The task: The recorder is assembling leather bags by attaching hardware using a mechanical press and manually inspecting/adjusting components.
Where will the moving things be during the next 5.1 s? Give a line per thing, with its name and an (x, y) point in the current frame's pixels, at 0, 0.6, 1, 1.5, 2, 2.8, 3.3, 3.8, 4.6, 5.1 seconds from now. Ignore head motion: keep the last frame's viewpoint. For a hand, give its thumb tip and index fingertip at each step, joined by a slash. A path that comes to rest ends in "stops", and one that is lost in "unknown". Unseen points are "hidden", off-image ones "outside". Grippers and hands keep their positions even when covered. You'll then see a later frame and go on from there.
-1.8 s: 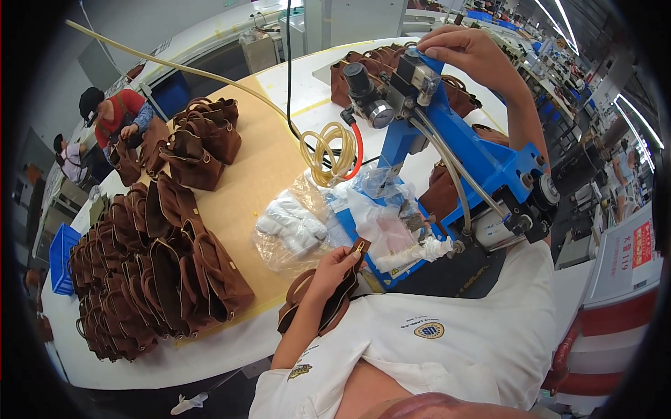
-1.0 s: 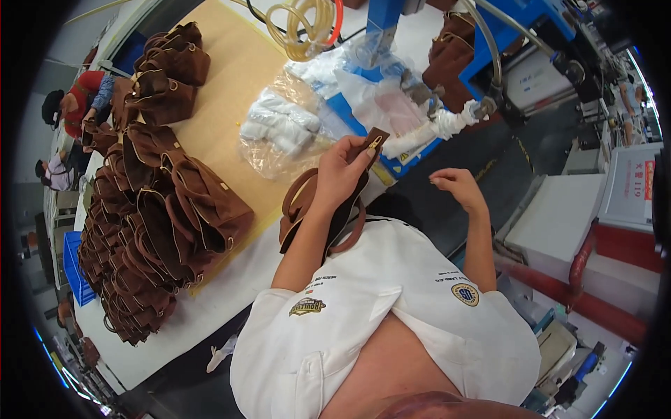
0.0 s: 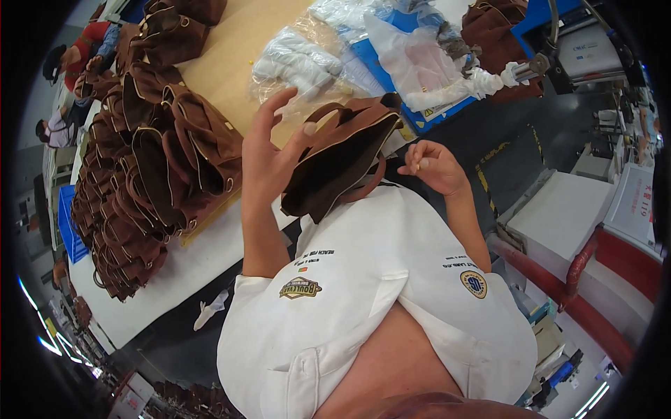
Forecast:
brown leather handbag: (338, 155) (282, 120) (201, 97) (164, 74) (198, 62) stops
brown leather handbag: (170, 40) (170, 40) (170, 40) (170, 40) (173, 33) (188, 62) (183, 49) (223, 0) (194, 2) (317, 157)
brown leather handbag: (194, 10) (194, 10) (194, 10) (194, 10) (194, 10) (199, 29) (202, 19) outside outside outside
left hand: (320, 133)/(300, 95) (224, 116)/(213, 94) (177, 65)/(167, 59) (139, 62)/(133, 62) (165, 19)/(150, 24) outside (173, 6)/(166, 5) outside outside (247, 139)/(242, 131)
right hand: (419, 158)/(416, 155) (397, 111)/(392, 106) (392, 123)/(389, 119) (366, 123)/(363, 120) (371, 136)/(368, 135) (369, 140)/(367, 142) (363, 140)/(360, 139) (359, 139)/(356, 137) (362, 135)/(360, 133) (395, 124)/(393, 119)

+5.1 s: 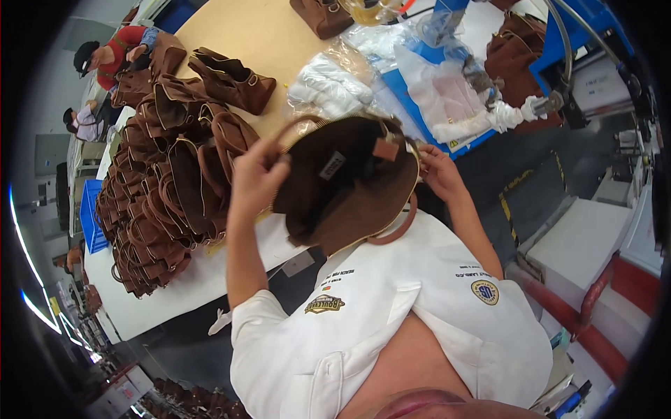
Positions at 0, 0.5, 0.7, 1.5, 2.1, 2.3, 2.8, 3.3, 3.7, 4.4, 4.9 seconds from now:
brown leather handbag: (348, 183) (360, 193) (360, 196) (328, 164) (335, 175) (339, 174) (355, 181) (358, 183) (357, 184) (356, 186) (413, 175)
left hand: (283, 161)/(278, 153) (382, 152)/(395, 131) (391, 148)/(400, 138) (323, 96)/(329, 91) (361, 127)/(368, 117) (367, 126)/(373, 121) (391, 120)/(388, 132) (402, 123)/(397, 136) (401, 123)/(398, 135) (393, 130)/(394, 137) (464, 148)/(450, 152)
right hand: (422, 154)/(421, 150) (436, 145)/(432, 140) (439, 144)/(435, 138) (394, 158)/(386, 155) (387, 167)/(381, 164) (393, 170)/(388, 168) (412, 132)/(413, 126) (407, 142)/(408, 138) (412, 140)/(415, 135) (398, 152)/(401, 145) (474, 137)/(463, 141)

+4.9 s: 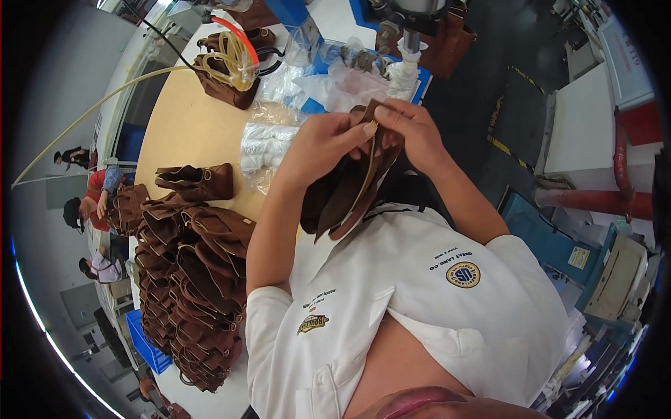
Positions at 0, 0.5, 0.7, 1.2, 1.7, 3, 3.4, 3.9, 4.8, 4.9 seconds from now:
brown leather handbag: (196, 182) (196, 182) (196, 182) (196, 182) (196, 182) (196, 182) (196, 182) (180, 190) (173, 195) (179, 191)
brown leather handbag: (348, 180) (387, 159) (384, 158) (388, 154) (391, 160) (236, 221) (207, 243) (185, 257) (237, 215) (238, 215)
left hand: (371, 129)/(367, 140) (411, 80)/(412, 88) (409, 72)/(413, 78) (413, 66)/(419, 69) (417, 72)/(421, 77) (282, 206)/(271, 194) (253, 237)/(222, 244) (261, 236)/(237, 223) (310, 167)/(304, 163) (303, 172)/(296, 168)
right hand: (376, 113)/(371, 123) (419, 58)/(418, 63) (416, 52)/(415, 55) (425, 49)/(421, 50) (427, 53)/(428, 55) (312, 155)/(300, 136) (278, 224)/(262, 208) (212, 181)/(206, 168) (200, 174)/(204, 176) (208, 170)/(213, 165)

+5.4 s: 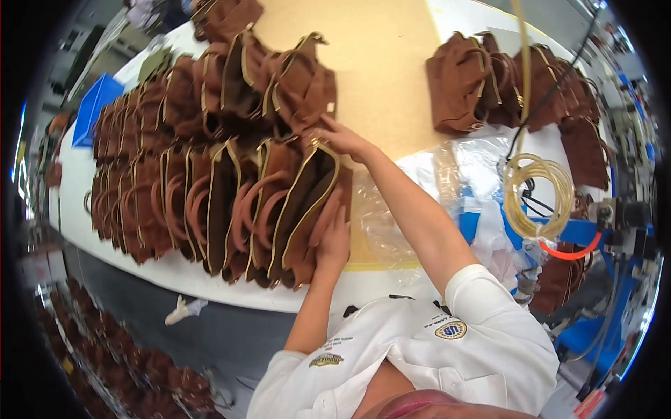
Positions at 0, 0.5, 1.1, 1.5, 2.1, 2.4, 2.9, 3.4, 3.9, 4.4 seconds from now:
brown leather handbag: (312, 215) (335, 231) stops
brown leather handbag: (459, 84) (464, 87) (404, 133) (363, 260) (371, 305) (362, 298) (361, 295) (354, 280) (360, 300) (367, 303)
left hand: (349, 222)/(344, 204) (373, 244)/(374, 226) (359, 291)/(315, 262) (270, 300)/(315, 269) (388, 293)/(399, 277) (425, 302)/(427, 279) (411, 282)/(414, 278) (395, 253)/(402, 246) (423, 278)/(428, 274) (432, 279)/(438, 276)
right hand: (318, 130)/(326, 115) (478, 86)/(495, 82) (439, 178)/(447, 172) (327, 368)/(326, 357) (478, 288)/(478, 281) (480, 267)/(481, 263) (481, 269)/(483, 264) (485, 263)/(486, 254) (516, 278)/(520, 266) (627, 294)/(631, 286)

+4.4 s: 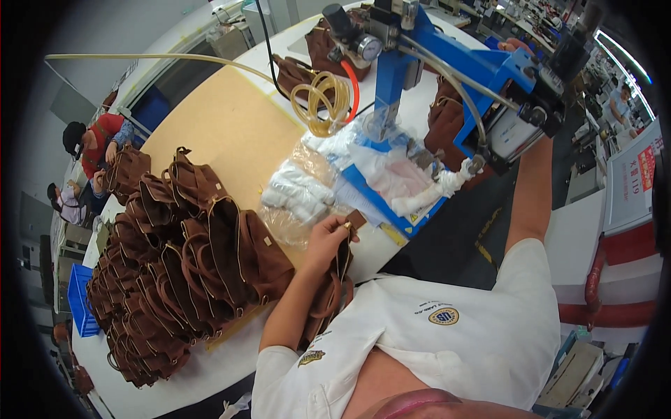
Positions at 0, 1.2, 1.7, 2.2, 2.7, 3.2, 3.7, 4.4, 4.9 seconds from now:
brown leather handbag: (330, 291) (339, 265) (335, 269) (335, 273) (330, 286) (336, 292) (345, 294) (408, 246) (412, 239)
left hand: (348, 229)/(353, 224) (337, 224)/(342, 218) (338, 231)/(342, 225) (337, 225)/(339, 217) (363, 224)/(362, 215) (362, 229)/(362, 219) (377, 239)/(380, 234) (452, 193)/(455, 199) (454, 179)/(456, 185)
right hand: (501, 50)/(498, 42) outside outside (520, 114)/(510, 109) (401, 223)/(394, 217) (370, 238)/(368, 230) (385, 228)/(385, 226) (464, 173)/(461, 177) (466, 159)/(460, 158)

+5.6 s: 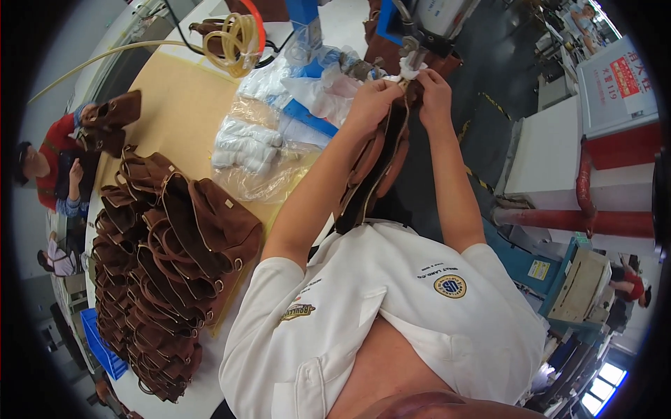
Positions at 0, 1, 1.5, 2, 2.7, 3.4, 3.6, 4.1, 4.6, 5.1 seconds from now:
brown leather handbag: (375, 157) (145, 184) (100, 205) (94, 207) (156, 154) (159, 155) stops
brown leather handbag: hidden (179, 103) (179, 103) (147, 128) (121, 93) (44, 312) (99, 394) (226, 301) (280, 279) (280, 293)
brown leather handbag: hidden hidden (199, 94) (214, 99) (175, 25) (81, 146) (78, 206) (225, 151) (266, 151) (273, 158)
left hand: (405, 94)/(408, 95) (115, 206)/(109, 198) (84, 263)/(83, 257) (79, 254)/(78, 250) (142, 150)/(132, 157) (116, 200)/(72, 218) (179, 261)/(119, 263) (248, 368)/(232, 361) (263, 318)/(252, 309) (238, 328)/(234, 320)
right hand: (421, 72)/(415, 75) (238, 123)/(228, 110) (167, 96)/(179, 60) (172, 91)/(176, 81) (162, 38)/(166, 28) (65, 113)/(60, 104) (70, 175)/(58, 154) (225, 87)/(191, 66) (241, 83)/(236, 62) (278, 137)/(269, 121)

